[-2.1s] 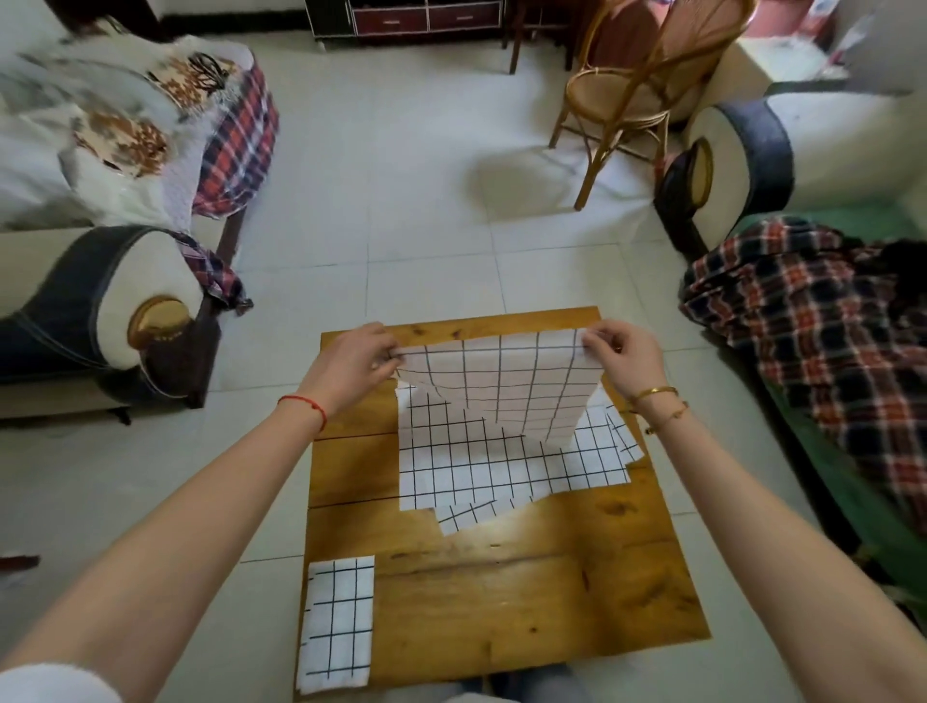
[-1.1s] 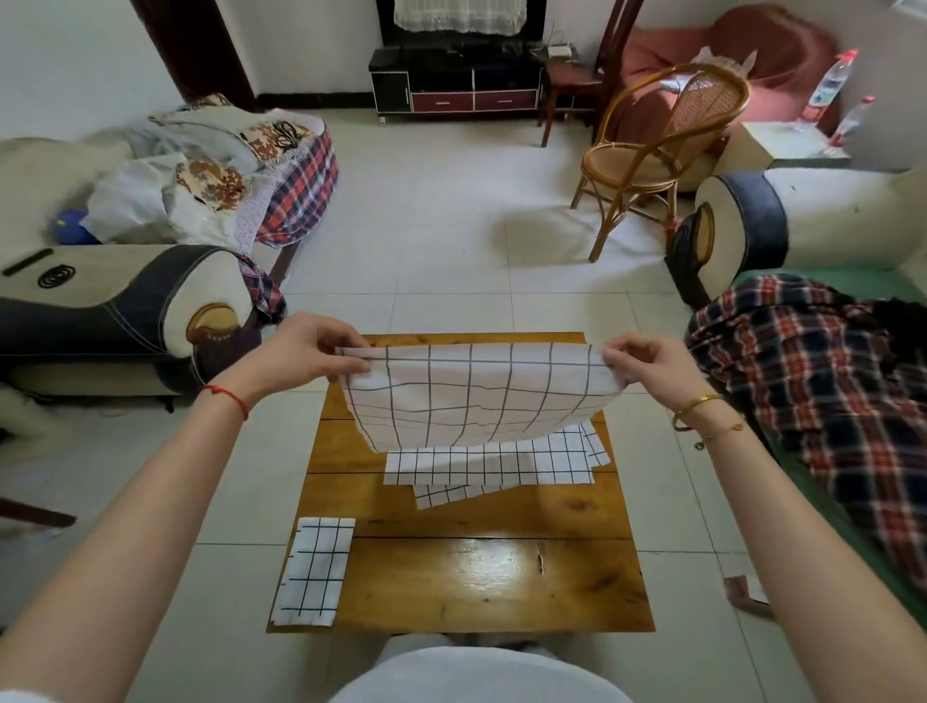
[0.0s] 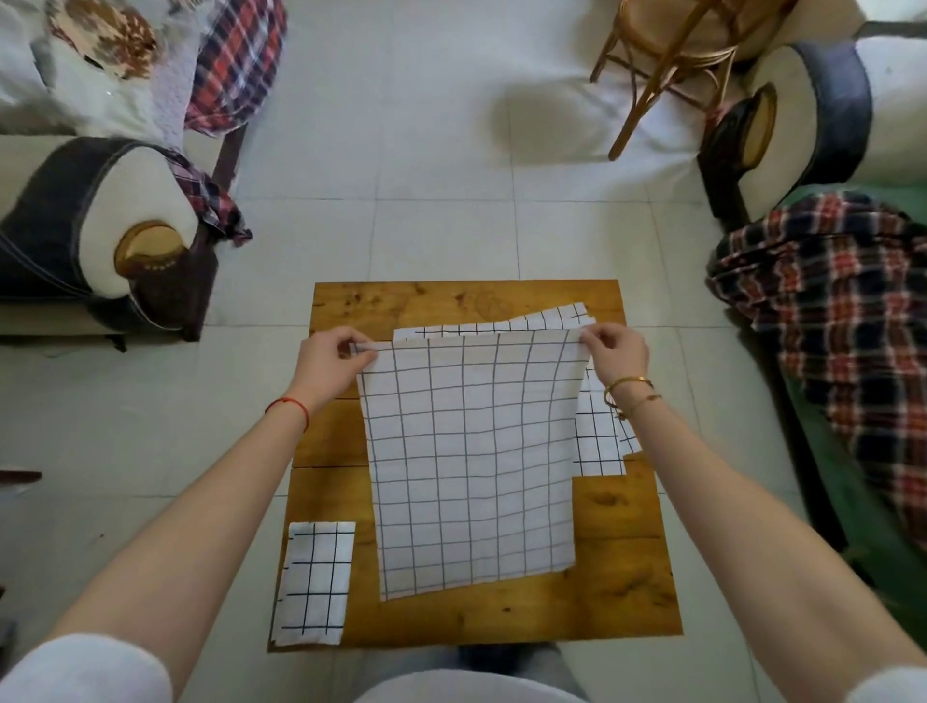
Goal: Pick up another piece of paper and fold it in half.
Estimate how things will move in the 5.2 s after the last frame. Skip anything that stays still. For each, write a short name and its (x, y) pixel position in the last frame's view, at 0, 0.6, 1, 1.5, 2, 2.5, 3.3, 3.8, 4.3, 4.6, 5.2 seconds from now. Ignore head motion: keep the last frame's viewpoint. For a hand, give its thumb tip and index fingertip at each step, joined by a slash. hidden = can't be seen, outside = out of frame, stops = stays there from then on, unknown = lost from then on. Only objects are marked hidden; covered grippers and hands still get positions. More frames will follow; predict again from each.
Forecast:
white grid-patterned sheet: (472, 461) (472, 420) (470, 427) (469, 448) (450, 462) (444, 459) (474, 448) (479, 426) stops
left hand: (376, 352)/(374, 348) (371, 352)/(373, 350) (367, 364)/(368, 361) (388, 483)/(387, 482) (371, 478)/(385, 473) (383, 405)/(374, 393) (406, 400)/(393, 402) (402, 382)/(389, 387) (421, 403)/(416, 377) (425, 414)/(420, 380) (429, 415)/(420, 376)
right hand: (584, 334)/(579, 336) (582, 332)/(571, 335) (586, 345)/(577, 348) (574, 444)/(566, 450) (555, 457)/(552, 467) (523, 418)/(532, 428) (547, 392)/(547, 401) (548, 379)/(558, 370) (505, 386)/(504, 369) (445, 406)/(441, 381) (525, 389)/(536, 366)

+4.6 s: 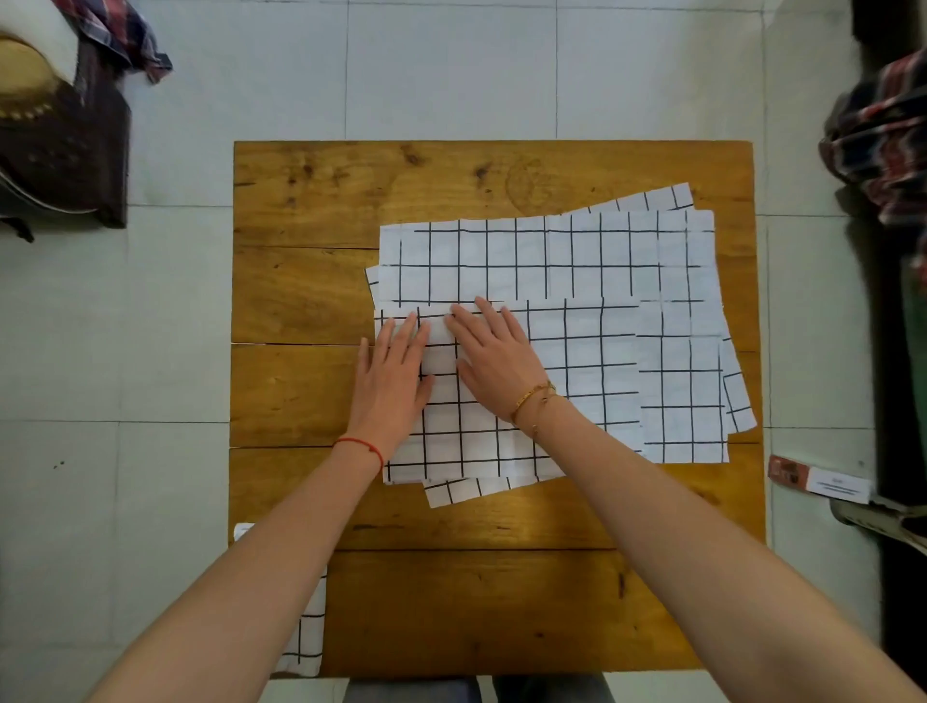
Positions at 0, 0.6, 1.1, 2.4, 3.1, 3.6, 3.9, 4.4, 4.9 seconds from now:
white grid-patterned sheet: (510, 391) (508, 388) (506, 389) (470, 418) (508, 420) (516, 414) (523, 410) stops
left hand: (430, 372)/(422, 318) (435, 373)/(420, 313) (389, 387)/(366, 372) (388, 418)/(374, 380) (514, 429)/(507, 370) (524, 428)/(527, 381) (466, 409)/(467, 351) (476, 415)/(477, 334) (482, 418)/(483, 330)
right hand: (461, 362)/(454, 319) (590, 338)/(609, 298) (544, 376)/(545, 337) (456, 443)/(463, 378) (525, 382)/(515, 388) (567, 386)/(570, 386) (586, 380)/(585, 382) (583, 390)/(589, 384) (492, 376)/(493, 327)

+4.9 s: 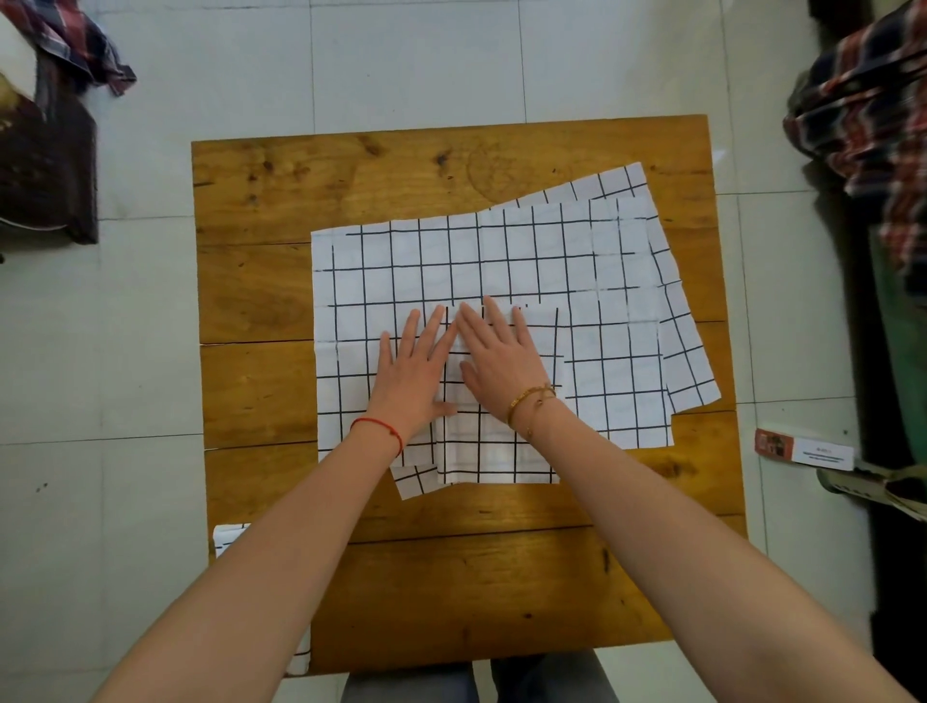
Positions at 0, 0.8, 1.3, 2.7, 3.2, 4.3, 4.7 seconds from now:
white grid-patterned sheet: (500, 394) (502, 393) (500, 393) (483, 399) (488, 394) (504, 417) (504, 422)
left hand: (457, 403)/(452, 315) (458, 404)/(444, 330) (443, 524)/(438, 461) (436, 388)/(414, 367) (423, 391)/(420, 381) (431, 401)/(442, 386) (459, 445)/(449, 390)
right hand: (464, 360)/(462, 311) (487, 367)/(489, 325) (490, 369)/(486, 325) (530, 381)/(542, 368) (544, 382)/(558, 390) (582, 388)/(551, 390) (503, 421)/(490, 385)

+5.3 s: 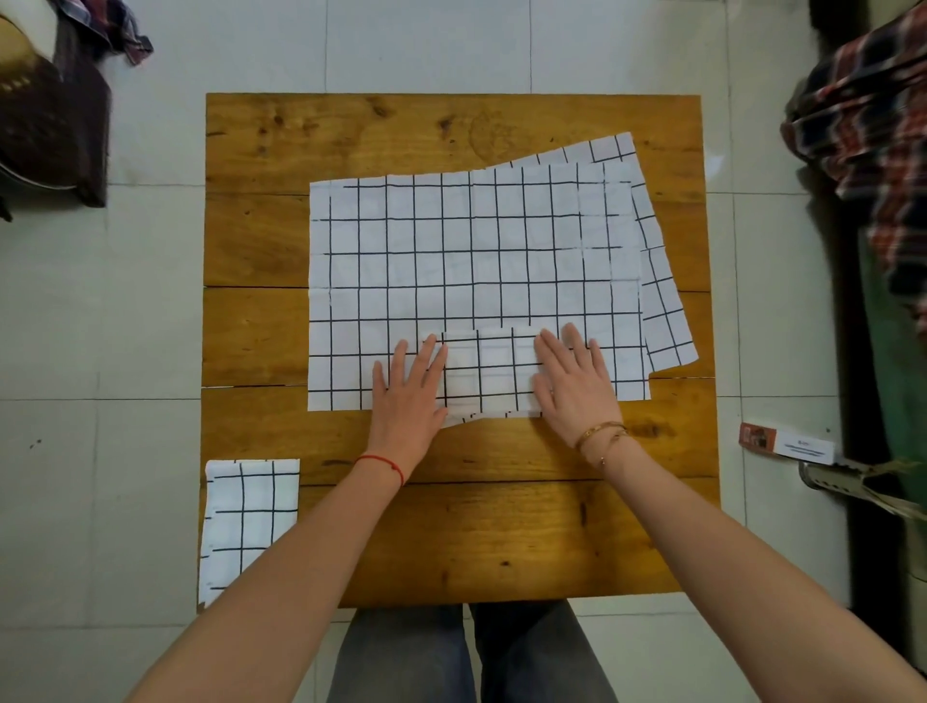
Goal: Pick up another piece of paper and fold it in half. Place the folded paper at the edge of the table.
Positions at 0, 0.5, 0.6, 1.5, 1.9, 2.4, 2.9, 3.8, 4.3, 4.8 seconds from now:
white grid-patterned sheet: (497, 374) (486, 372) (486, 372) (489, 379) (462, 357) (383, 463) (346, 533) stops
white grid-patterned sheet: (477, 286) (477, 286) (477, 286) (477, 286) (477, 286) (477, 286) (477, 286) (419, 369) (491, 285) (560, 279)
white grid-patterned sheet: (666, 304) (666, 304) (666, 304) (666, 304) (666, 304) (666, 304) (666, 304) (666, 304) (686, 245) (638, 126)
left hand: (446, 401)/(440, 343) (432, 453)/(434, 404) (432, 449)/(435, 401) (443, 391)/(428, 390) (431, 382)/(412, 374) (347, 490)/(329, 467) (294, 570)/(284, 533) (323, 459)/(324, 427) (384, 399)/(383, 356) (464, 436)/(479, 395)
right hand: (538, 374)/(540, 337) (481, 440)/(476, 411) (505, 443)/(501, 416) (509, 335)/(511, 328) (501, 343)/(507, 342) (419, 477)/(427, 471) (382, 562)/(390, 558) (446, 418)/(450, 379) (519, 367)/(518, 334) (545, 349)/(549, 317)

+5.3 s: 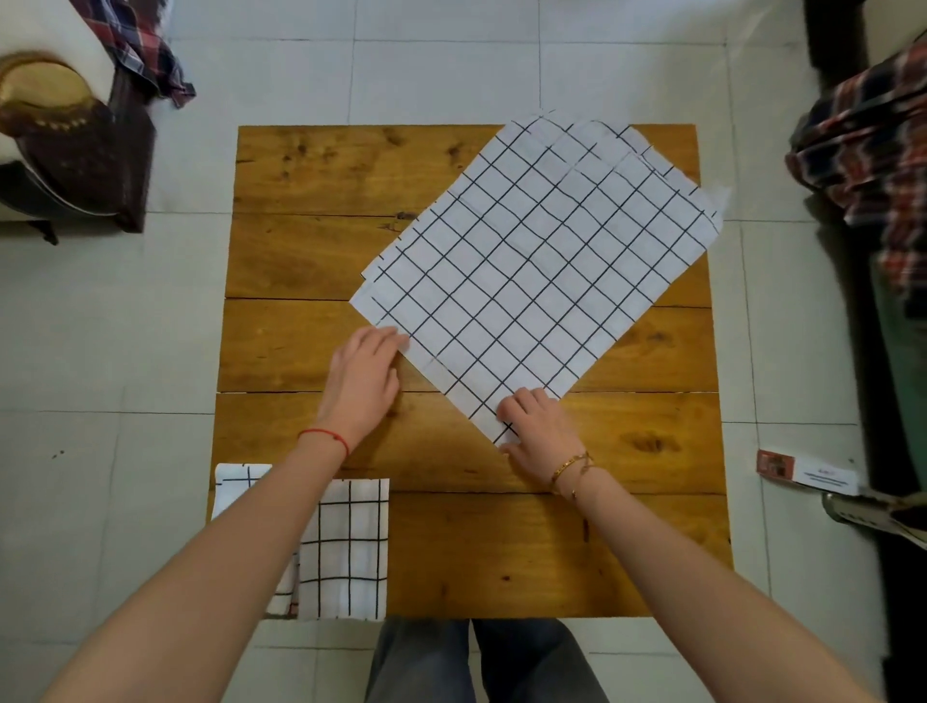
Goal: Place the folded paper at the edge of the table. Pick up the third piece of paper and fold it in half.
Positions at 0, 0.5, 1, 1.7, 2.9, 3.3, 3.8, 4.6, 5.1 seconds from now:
white grid-patterned sheet: (539, 268) (529, 252) (518, 250) (477, 287) (506, 345) (560, 372) (556, 378) (482, 346) (465, 320)
left hand: (391, 366)/(405, 333) (390, 349)/(401, 314) (381, 292)/(385, 293) (369, 284)/(367, 285) unknown
right hand: (497, 445)/(500, 416) (512, 353)/(511, 356) (494, 331)/(508, 317) (464, 396)/(490, 394) outside unknown

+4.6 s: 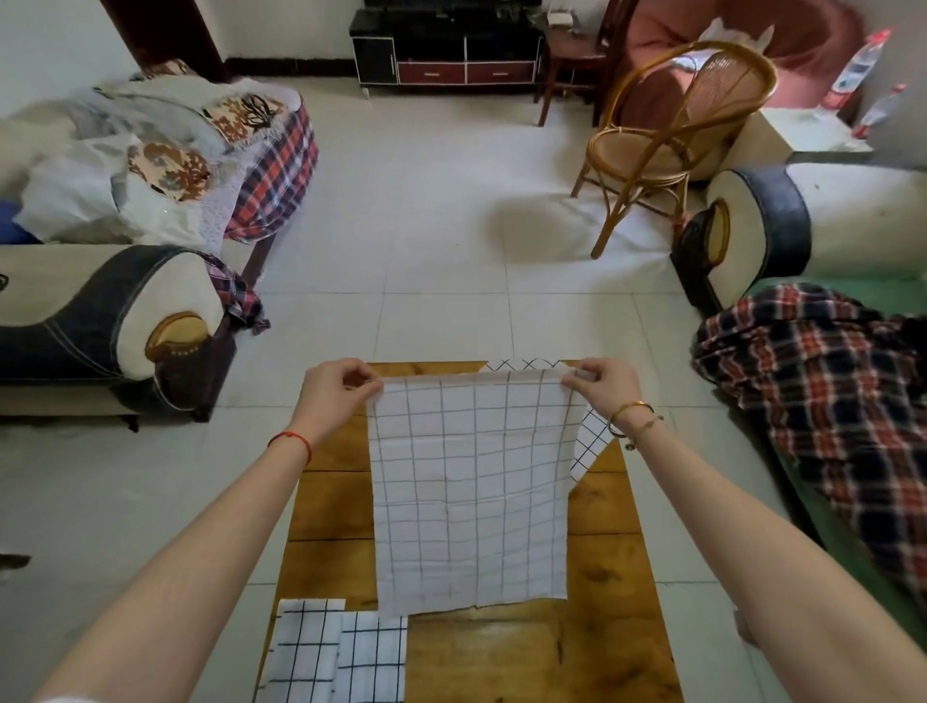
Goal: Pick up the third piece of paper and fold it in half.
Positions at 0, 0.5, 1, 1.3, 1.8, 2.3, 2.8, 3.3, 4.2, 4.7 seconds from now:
white grid-patterned sheet: (471, 493) (459, 473) (459, 496) (457, 488) (457, 502) (456, 502) (458, 505) stops
left hand: (380, 382)/(378, 382) (378, 387)/(376, 387) (378, 444)/(378, 442) (380, 502)/(380, 501) (385, 558)/(389, 552) (380, 490)/(376, 487) (384, 466)/(375, 470) (391, 468)/(383, 471) (418, 489)/(413, 451) (412, 494)/(412, 453)
right hand: (564, 377)/(571, 383) (549, 383)/(550, 387) (547, 435)/(546, 435) (541, 487)/(538, 488) (532, 538)/(530, 533) (531, 473)/(534, 474) (525, 441)/(531, 450) (523, 447)/(526, 453) (447, 472)/(446, 448) (431, 482)/(428, 455)

